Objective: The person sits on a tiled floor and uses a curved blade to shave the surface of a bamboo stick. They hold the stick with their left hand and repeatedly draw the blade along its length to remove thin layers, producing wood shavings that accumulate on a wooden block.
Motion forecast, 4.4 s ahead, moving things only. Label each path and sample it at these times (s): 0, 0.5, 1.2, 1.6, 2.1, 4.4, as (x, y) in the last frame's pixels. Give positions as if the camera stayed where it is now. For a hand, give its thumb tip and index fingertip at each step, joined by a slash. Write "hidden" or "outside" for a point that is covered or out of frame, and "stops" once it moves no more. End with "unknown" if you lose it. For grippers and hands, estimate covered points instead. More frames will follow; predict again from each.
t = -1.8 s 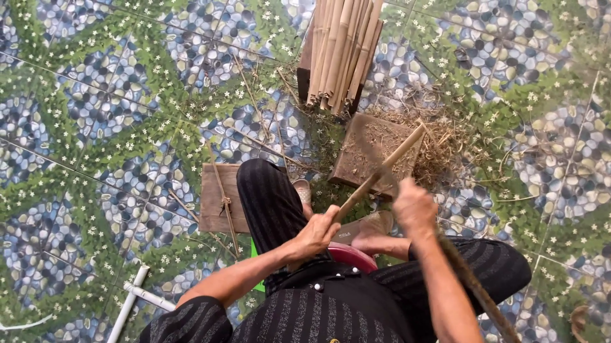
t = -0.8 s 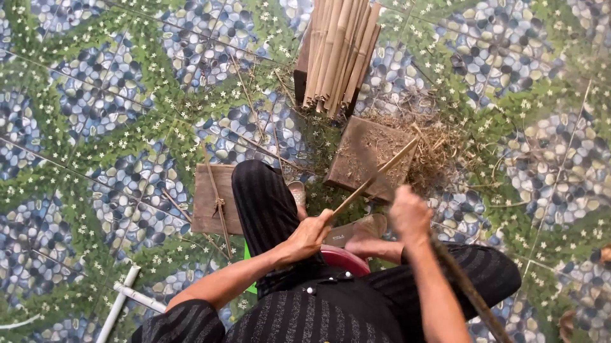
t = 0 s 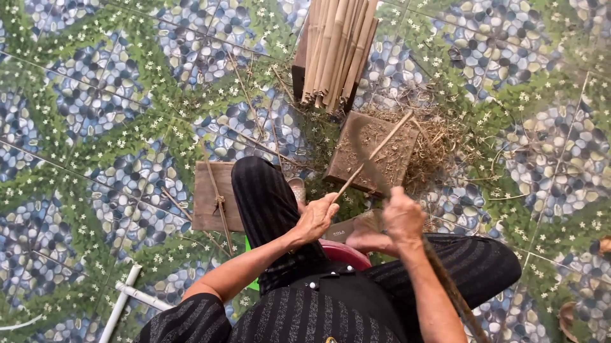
split bamboo stick: (350, 180) (354, 201) (339, 194) (339, 193) (343, 190) (373, 186)
long-handled curved blade: (382, 186) (408, 168) (438, 160) (407, 163) (372, 181) (367, 218)
left hand: (336, 205)/(340, 199) (332, 228)/(337, 220) (326, 215)/(329, 207) (334, 215)/(330, 206) (337, 212)/(334, 205) (355, 203)/(357, 194)
right hand: (385, 201)/(390, 200) (406, 186)/(411, 187) (430, 169)/(434, 178) (402, 176)/(405, 184) (373, 196)/(388, 202) (412, 237)/(418, 209)

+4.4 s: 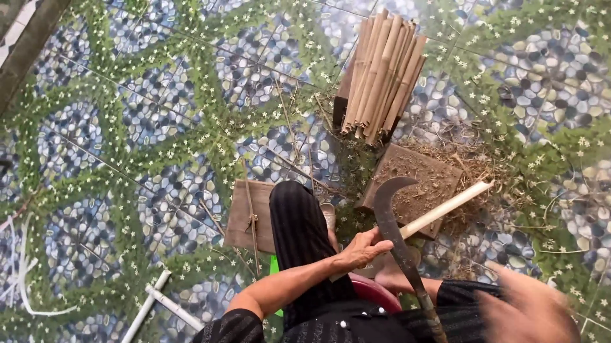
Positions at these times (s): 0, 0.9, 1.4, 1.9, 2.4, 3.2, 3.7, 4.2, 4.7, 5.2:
split bamboo stick: (413, 227) (393, 224) (384, 219) (384, 219) (394, 219) (386, 219) (385, 217) (387, 232) (392, 223) (388, 225)
long-handled curved blade: (405, 259) (432, 238) (403, 225) (401, 217) (416, 214) (405, 217) (401, 214) (442, 207) (412, 221) (439, 215)
left hand: (393, 243)/(395, 232) (376, 248)/(373, 240) (362, 240)/(362, 250) (362, 239)/(356, 248) (372, 237)/(366, 245) (373, 235)/(370, 243) (371, 234)/(367, 238) (371, 246)/(366, 252) (380, 241)/(378, 243) (372, 253)/(382, 237)
right hand: (454, 287)/(463, 258) (433, 251)/(435, 248) (413, 243)/(413, 233) (415, 229)/(415, 223) (430, 228)/(426, 220) (417, 236)/(415, 225) (425, 232)/(421, 225) (445, 222)/(443, 226) (429, 232)/(427, 226) (447, 221)/(444, 222)

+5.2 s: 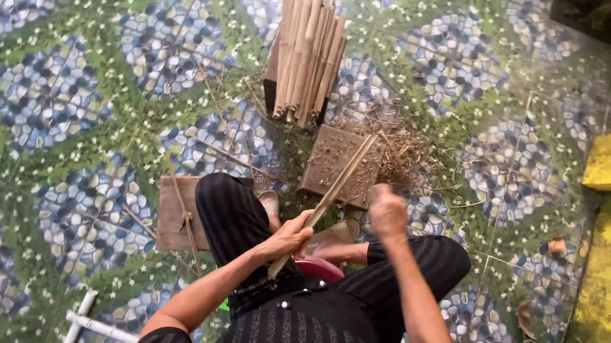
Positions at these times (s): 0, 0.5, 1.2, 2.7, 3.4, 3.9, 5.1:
split bamboo stick: (323, 205) (313, 218) (323, 191) (325, 206) (329, 218) (321, 212) (320, 187)
long-handled curved blade: (368, 189) (405, 166) (328, 202) (344, 192) (378, 173) (359, 187) (325, 201)
left hand: (311, 234)/(319, 217) (300, 249)/(310, 226) (315, 221)/(322, 201) (317, 229)/(324, 199) (316, 243)/(328, 215) (310, 234)/(322, 207) (300, 229)/(309, 200)
right hand: (375, 193)/(372, 195) (402, 176)/(403, 178) (346, 216)/(342, 204) (350, 207)/(351, 202) (375, 189)/(374, 189) (358, 202)/(357, 202) (339, 211)/(338, 208)

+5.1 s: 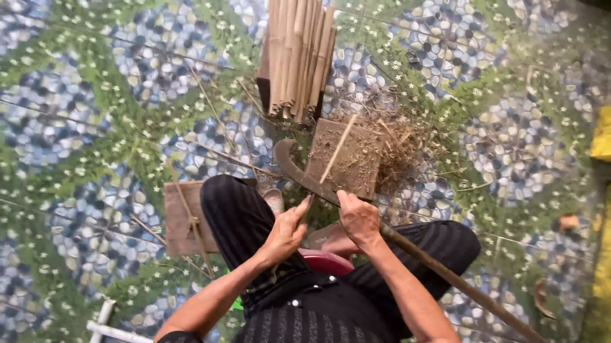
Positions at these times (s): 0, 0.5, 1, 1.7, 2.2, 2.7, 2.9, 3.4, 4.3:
split bamboo stick: (322, 181) (321, 196) (322, 201) (318, 204) (319, 204) (320, 197) (325, 208) (321, 193) (318, 192)
long-handled curved blade: (327, 195) (341, 188) (354, 180) (337, 188) (354, 186) (337, 191) (365, 167) (336, 187) (331, 187)
left hand: (304, 224)/(312, 195) (310, 227)/(320, 198) (308, 232)/(320, 205) (302, 237)/(315, 209) (312, 228)/(318, 202) (314, 223)/(318, 197) (315, 234)/(321, 204) (317, 217)/(320, 191) (314, 213)/(318, 189)
right hand: (342, 204)/(341, 201) (356, 199)/(353, 195) (368, 190)/(363, 188) (365, 188)/(361, 190) (362, 196)/(359, 196) (354, 205)/(349, 194) (370, 188)/(366, 183) (350, 202)/(346, 191) (342, 204)/(340, 194)

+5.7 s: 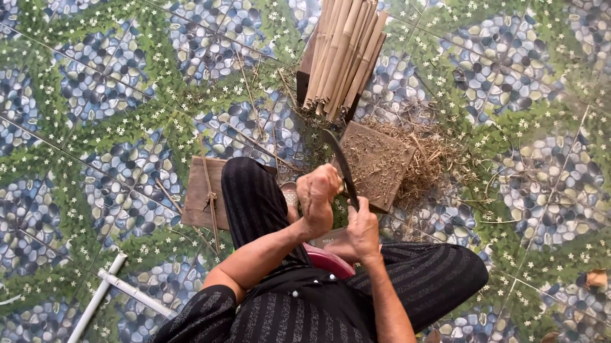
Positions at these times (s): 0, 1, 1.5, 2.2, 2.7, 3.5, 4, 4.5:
split bamboo stick: (339, 186) (333, 190) (314, 195) (314, 195) (305, 205) (355, 210) (333, 209) (342, 215)
long-handled curved blade: (351, 193) (352, 192) (345, 204) (341, 207) (360, 202) (397, 189) (388, 189) (395, 175)
left hand: (321, 176)/(329, 201) (319, 196)/(322, 210) (295, 197)/(300, 212) (295, 196)/(303, 213) (269, 207)/(280, 225) (302, 220)/(301, 216) (326, 218)/(327, 220) (335, 226)/(335, 228)
right hand: (351, 208)/(350, 203) (354, 213)/(360, 214) (347, 219)/(351, 219) (344, 225)/(348, 222) (352, 213)/(362, 205) (384, 210)/(387, 192) (386, 201)/(389, 200) (399, 196)/(400, 194)

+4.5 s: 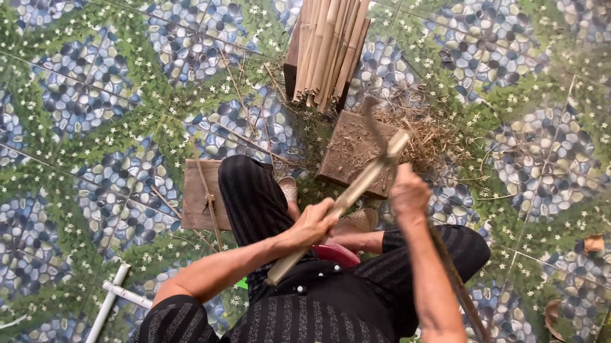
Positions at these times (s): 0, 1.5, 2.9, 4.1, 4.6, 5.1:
split bamboo stick: (341, 205) (342, 190) (343, 187) (329, 200) (333, 216) (326, 192)
long-handled curved blade: (390, 161) (361, 183) (355, 185) (371, 161) (413, 154) (428, 158)
left hand: (335, 217)/(335, 218) (335, 200)/(333, 199) (342, 195)/(338, 202) (326, 210)/(323, 213) (326, 225)/(321, 231) (323, 199)/(323, 203)
right hand: (396, 181)/(396, 179) (372, 194)/(371, 192) (381, 193)/(381, 185) (385, 177)/(382, 175) (407, 164)/(408, 166) (423, 169)/(424, 174)

